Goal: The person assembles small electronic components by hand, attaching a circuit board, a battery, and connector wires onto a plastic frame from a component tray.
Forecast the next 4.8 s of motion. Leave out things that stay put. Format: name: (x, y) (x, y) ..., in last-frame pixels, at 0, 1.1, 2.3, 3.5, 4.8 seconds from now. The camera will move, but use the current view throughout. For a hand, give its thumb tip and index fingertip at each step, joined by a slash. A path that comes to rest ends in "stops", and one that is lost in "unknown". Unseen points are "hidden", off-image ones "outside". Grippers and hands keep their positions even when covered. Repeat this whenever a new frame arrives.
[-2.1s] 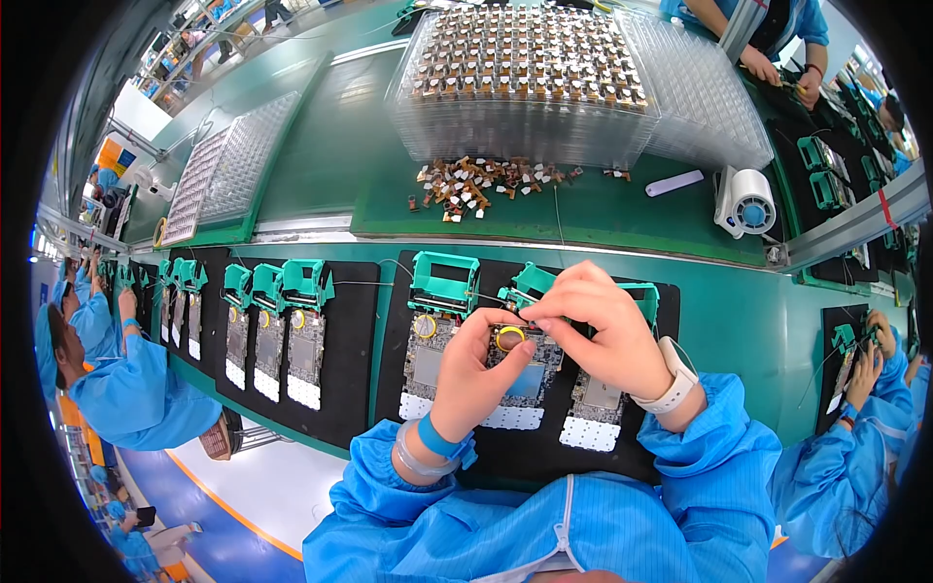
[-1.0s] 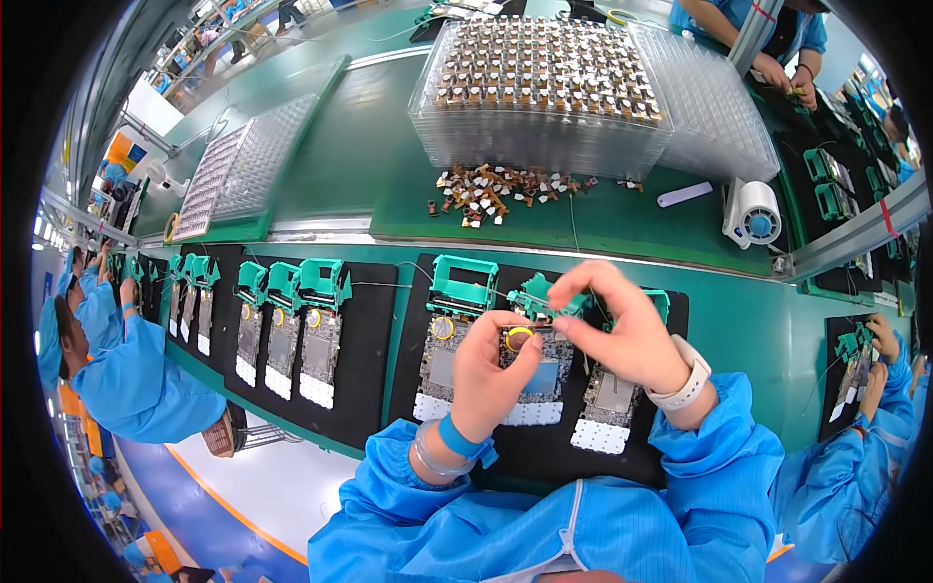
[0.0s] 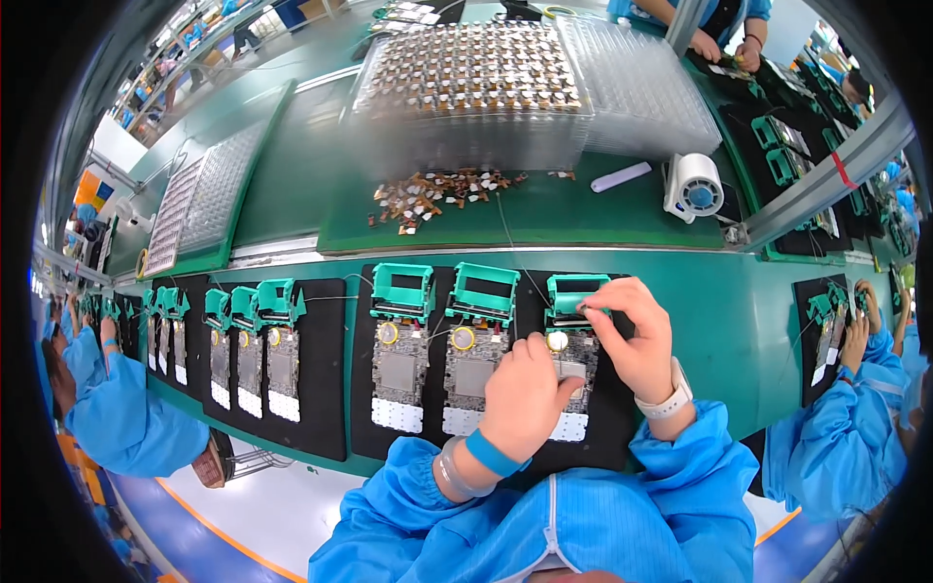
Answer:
circuit board with green plastic frame: (475, 353) (475, 353) (475, 353) (500, 349) (319, 355)
circuit board with green plastic frame: (573, 357) (572, 368) (569, 350) (579, 350) (320, 363)
circuit board with green plastic frame: (219, 350) (219, 350) (219, 350) (255, 354) (236, 333)
circuit board with green plastic frame: (248, 354) (248, 354) (248, 354) (288, 355) (228, 350)
black foam tray: (496, 372) (496, 372) (496, 371) (557, 360) (319, 373)
black foam tray: (277, 364) (277, 364) (277, 364) (324, 365) (265, 349)
small flex connector: (582, 308) (580, 342) hidden hidden hidden
left hand: (578, 378)/(544, 340) (575, 366)/(564, 341) (469, 362)/(456, 335) (219, 350)/(221, 363) (252, 329)/(248, 316)
right hand: (589, 314)/(589, 300) (591, 343)/(587, 331) (585, 340)/(595, 284) (677, 364)/(691, 335) (240, 248)/(240, 246)

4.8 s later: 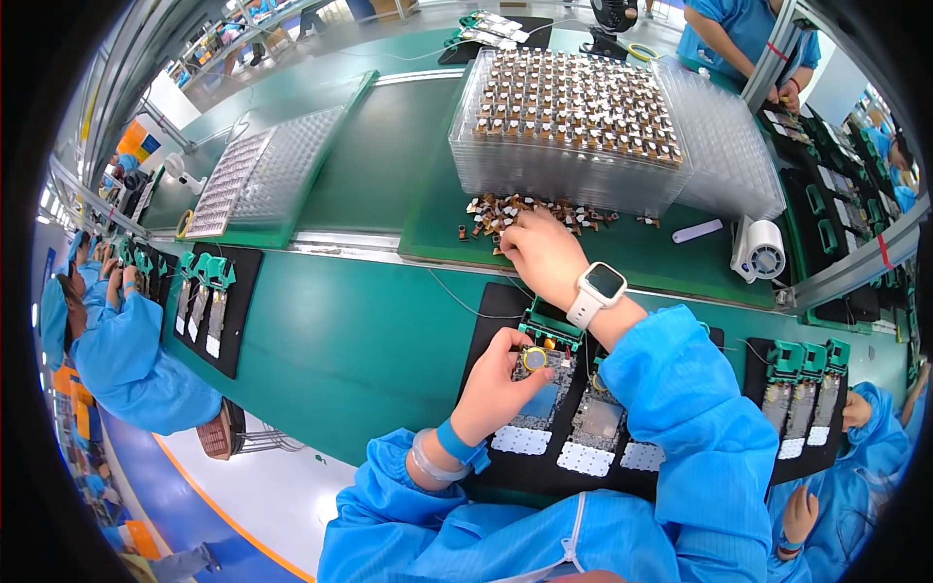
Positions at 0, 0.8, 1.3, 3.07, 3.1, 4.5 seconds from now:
small flex connector: (499, 249) (543, 342) (543, 346) hidden hidden hidden
small flex connector: hidden hidden hidden (613, 345) (615, 348) (615, 376)
left hand: (551, 370)/(533, 349) (546, 367)/(536, 348) (545, 369)/(536, 348) (610, 408)/(588, 379) (612, 406)/(591, 378) (606, 390)/(601, 372)
right hand: (511, 251)/(512, 248) (562, 350)/(550, 336) (561, 352)/(549, 340) (627, 356)/(622, 342) (628, 356)/(623, 342) (627, 382)/(616, 362)

